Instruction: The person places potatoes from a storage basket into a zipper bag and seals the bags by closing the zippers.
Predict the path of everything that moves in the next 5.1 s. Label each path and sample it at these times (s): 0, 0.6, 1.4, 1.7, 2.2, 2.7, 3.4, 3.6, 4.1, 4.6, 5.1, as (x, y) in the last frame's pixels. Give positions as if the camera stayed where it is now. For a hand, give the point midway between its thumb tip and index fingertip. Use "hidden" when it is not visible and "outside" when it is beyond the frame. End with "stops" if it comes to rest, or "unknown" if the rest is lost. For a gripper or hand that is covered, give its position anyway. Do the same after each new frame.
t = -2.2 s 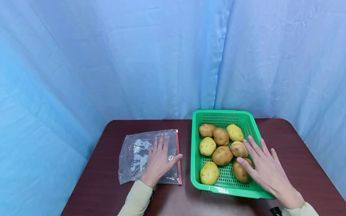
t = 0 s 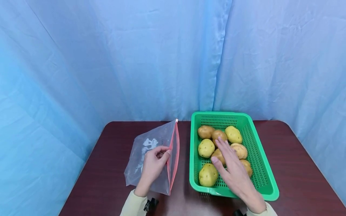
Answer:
clear zipper bag with red seal: (152, 157) (163, 160) (167, 166) (170, 164) (179, 163) (180, 167) (175, 168) (174, 167) (173, 168) (170, 166) (169, 166)
left hand: (174, 151) (182, 154) (183, 164) (180, 160) (172, 157) (181, 162) (188, 160) (188, 160) (187, 160) (182, 158) (182, 158)
right hand: (215, 148) (198, 145) (190, 150) (198, 151) (210, 153) (210, 154) (211, 153) (216, 153) (232, 153) (238, 148) (240, 147)

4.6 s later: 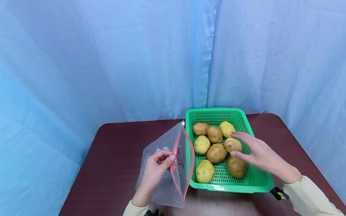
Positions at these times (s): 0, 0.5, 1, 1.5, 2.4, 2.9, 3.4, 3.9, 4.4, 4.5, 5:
pale tan potato: (233, 146) (233, 146) (233, 146) (232, 145) (232, 142) (229, 138) (227, 137) (214, 139) (200, 139) (196, 140) (186, 144)
left hand: (178, 156) (178, 157) (177, 156) (178, 157) (179, 157) (177, 155) (177, 153) (175, 150) (176, 149) (176, 149) (173, 142)
right hand: (232, 143) (235, 142) (228, 139) (227, 141) (229, 141) (230, 137) (232, 134) (223, 135) (207, 135) (204, 136) (190, 142)

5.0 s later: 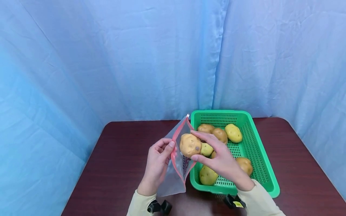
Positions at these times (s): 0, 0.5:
pale tan potato: (191, 145) (166, 166)

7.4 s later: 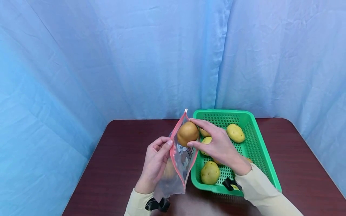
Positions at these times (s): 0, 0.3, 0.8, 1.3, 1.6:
small brown potato: (188, 134) (187, 135) (174, 153) stops
right hand: (192, 132) (189, 132) (195, 135) (196, 137) (197, 137)

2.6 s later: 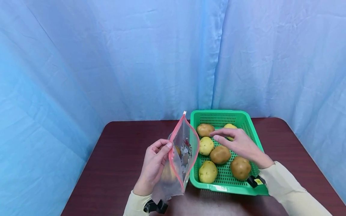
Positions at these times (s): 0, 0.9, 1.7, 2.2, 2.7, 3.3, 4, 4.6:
oval brown potato: (221, 155) (221, 155) (220, 155) (220, 155) (220, 155) (220, 155) (218, 146) (216, 140)
right hand: (215, 136) (217, 145) (217, 150) (218, 151) (219, 152) (219, 153) (218, 144) (217, 137)

